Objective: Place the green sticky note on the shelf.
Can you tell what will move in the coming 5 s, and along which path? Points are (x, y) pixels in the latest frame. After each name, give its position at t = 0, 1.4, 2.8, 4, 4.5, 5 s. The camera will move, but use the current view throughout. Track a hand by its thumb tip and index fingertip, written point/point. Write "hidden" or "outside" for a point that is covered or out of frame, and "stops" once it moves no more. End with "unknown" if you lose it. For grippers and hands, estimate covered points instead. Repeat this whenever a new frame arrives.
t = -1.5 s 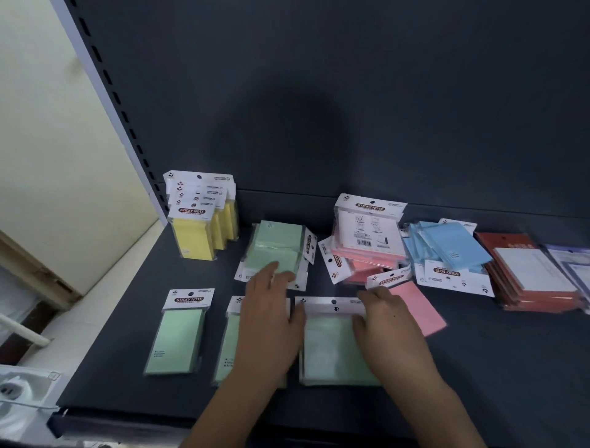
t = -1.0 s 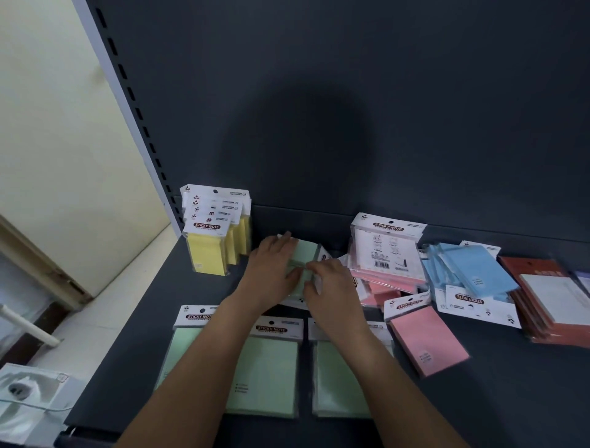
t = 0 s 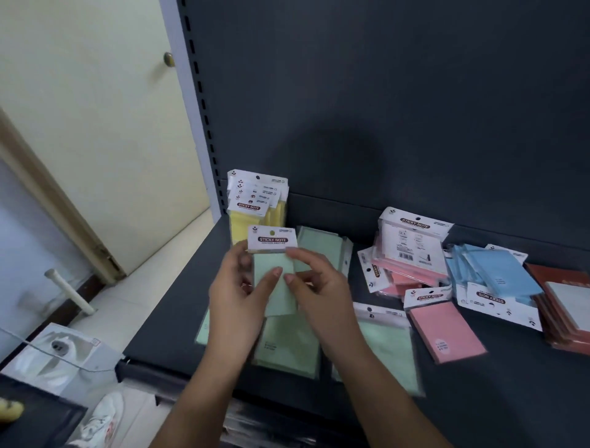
small green sticky note pack: (274, 274) (219, 312) stops
large green sticky note pack: (322, 249) (316, 252) (384, 351) (370, 345) stops
medium green sticky note pack: hidden hidden (317, 252) (314, 245) (317, 244) (349, 290)
left hand: (277, 266)/(267, 240) (309, 255)/(305, 253) (358, 340)/(356, 311) (323, 274)/(301, 256) (302, 235)/(293, 240) (345, 287)/(341, 247)
right hand: (285, 274)/(281, 249) (325, 286)/(327, 268) (409, 337)/(409, 320) (328, 271)/(325, 252) (336, 263)/(330, 254) (331, 284)/(330, 274)

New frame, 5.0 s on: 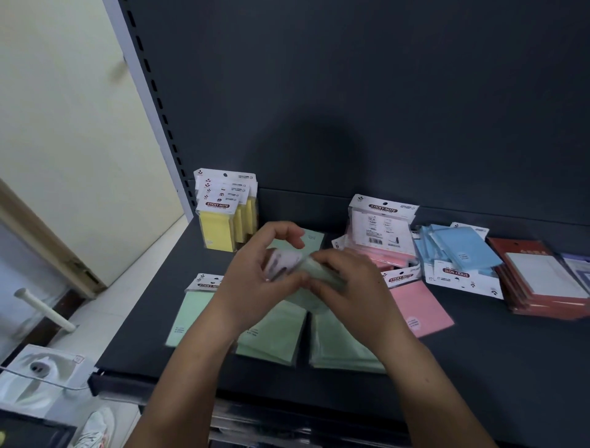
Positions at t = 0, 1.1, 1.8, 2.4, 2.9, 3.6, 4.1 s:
medium green sticky note pack: (309, 277) (272, 324) (266, 323) stops
large green sticky note pack: (306, 242) (306, 242) (286, 246) (269, 226) (295, 282) (356, 327) (353, 330)
left hand: (312, 275)/(306, 237) (265, 314)/(251, 282) (282, 264)/(267, 251) (258, 216)/(244, 214) (311, 243)/(302, 220) (323, 306)/(316, 273) (357, 344)/(323, 288)
right hand: (300, 274)/(301, 264) (282, 299)/(294, 275) (302, 270)/(309, 254) (309, 254)/(304, 247) (304, 274)/(306, 248) (379, 303)/(381, 286) (383, 320)/(384, 301)

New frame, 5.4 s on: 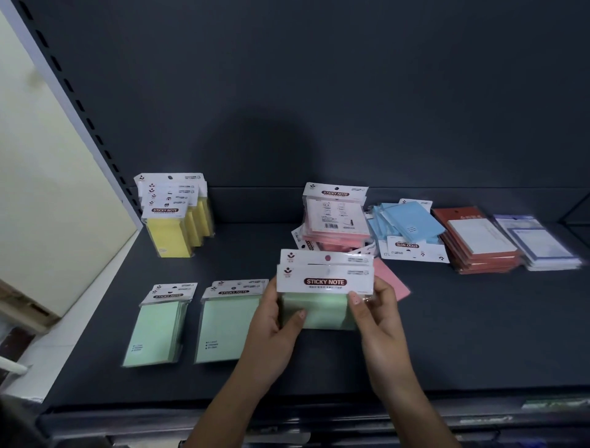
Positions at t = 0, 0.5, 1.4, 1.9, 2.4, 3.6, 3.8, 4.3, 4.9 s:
medium green sticky note pack: (228, 323) (228, 323) (228, 323) (228, 323) (228, 323) (245, 305) (242, 258) (242, 221) (236, 209)
large green sticky note pack: (325, 298) (329, 302) (255, 217) (255, 214) (253, 213) (252, 183) stops
left hand: (307, 310)/(297, 269) (313, 306)/(302, 268) (240, 233)/(234, 206) (239, 232)/(228, 210) (232, 238)/(226, 215) (236, 319)/(230, 277) (239, 279)/(226, 232) (246, 247)/(229, 221) (245, 244)/(228, 233)
right hand: (350, 295)/(354, 275) (341, 314)/(351, 277) (267, 226)/(283, 195) (267, 233)/(283, 204) (271, 229)/(295, 197) (269, 306)/(271, 291) (264, 275)/(270, 250) (267, 243)/(275, 219) (264, 245)/(277, 222)

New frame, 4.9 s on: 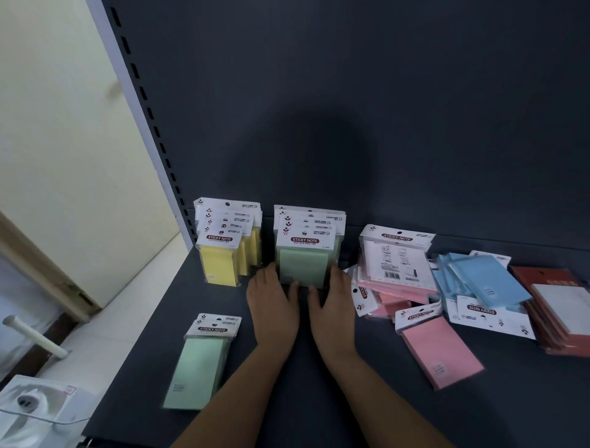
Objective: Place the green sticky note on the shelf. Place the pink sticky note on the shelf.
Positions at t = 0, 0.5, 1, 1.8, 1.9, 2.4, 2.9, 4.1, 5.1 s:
small green sticky note pack: (199, 364) (199, 364) (225, 351) (301, 278) stops
medium green sticky note pack: (303, 260) (306, 242) stops
medium pink sticky note pack: (439, 346) (439, 346) (439, 346) (439, 346) (439, 346) (439, 346) (439, 346) (406, 379) (315, 360)
left hand: (292, 280)/(275, 266) (278, 295)/(259, 270) (225, 353)/(216, 359) (295, 294)/(286, 275) (293, 293)/(287, 273) (292, 288)/(285, 266) (285, 300)/(272, 272) (389, 340)/(390, 334) (321, 343)/(314, 313)
right hand: (314, 285)/(329, 261) (293, 315)/(306, 284) (235, 371)/(242, 363) (316, 295)/(315, 275) (313, 292)/(315, 273) (312, 289)/(313, 275) (319, 301)/(322, 285) (435, 391)/(440, 352) (338, 343)/(340, 312)

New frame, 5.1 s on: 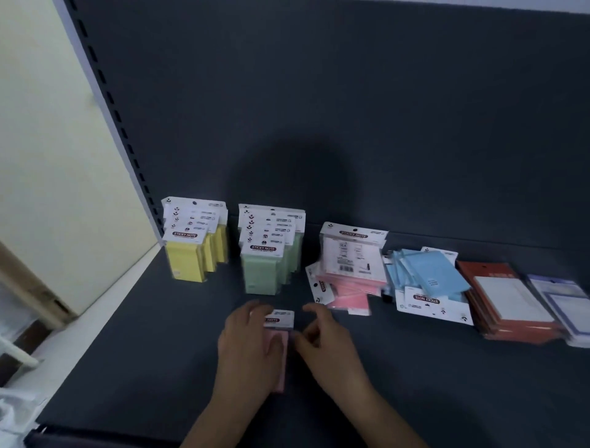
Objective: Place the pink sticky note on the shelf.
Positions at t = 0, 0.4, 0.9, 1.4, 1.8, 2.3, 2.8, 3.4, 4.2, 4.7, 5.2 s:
medium pink sticky note pack: (276, 349) (262, 354) stops
large pink sticky note pack: (352, 254) (353, 254) (373, 255) (401, 366) (388, 382) (395, 393) (395, 393) (395, 393) (395, 393) (395, 393) hidden
large pink sticky note pack: hidden hidden (378, 261) (378, 261) (378, 261) (388, 266) (418, 273) (429, 389) (410, 388) stops
small pink sticky note pack: hidden hidden hidden hidden hidden hidden (344, 261) (344, 261) (344, 261) (342, 263) (350, 305)
left hand: (277, 330)/(273, 303) (334, 261)/(329, 255) (352, 267)/(356, 262) (378, 361)/(363, 317) (365, 389)/(353, 370) (348, 283)/(342, 264) (361, 283)/(364, 275) (354, 356)/(343, 318) (338, 291)/(324, 262) (344, 270)/(330, 262) (346, 309)/(339, 288)
right hand: (293, 330)/(296, 302) (357, 298)/(365, 267) (363, 286)/(370, 269) (405, 348)/(405, 326) (389, 355)/(395, 331) (374, 291)/(380, 263) (371, 283)/(360, 285) (404, 350)/(400, 333) (376, 317)/(370, 290) (354, 282)/(356, 265) (354, 306)/(376, 280)

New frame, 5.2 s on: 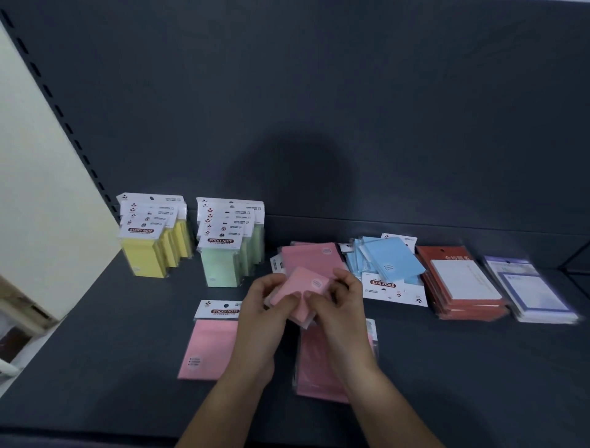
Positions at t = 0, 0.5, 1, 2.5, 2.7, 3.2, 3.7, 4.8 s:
small pink sticky note pack: (301, 294) (279, 340) (277, 347) (267, 361) stops
pink sticky note pack: (312, 258) (312, 258) (312, 258) (302, 266) (307, 261) (311, 268) (323, 336) (344, 358)
left hand: (296, 298)/(289, 277) (276, 330)/(279, 321) (255, 306)/(270, 328) (284, 286)/(287, 270) (292, 274)/(298, 270) (301, 257)/(308, 253) (303, 298)/(330, 320) (327, 346)/(317, 307)
right hand: (305, 295)/(327, 268) (288, 333)/(290, 311) (280, 350)/(284, 309) (311, 287)/(318, 254) (307, 285)/(315, 255) (295, 278)/(305, 228) (335, 291)/(349, 288) (367, 338)/(363, 325)

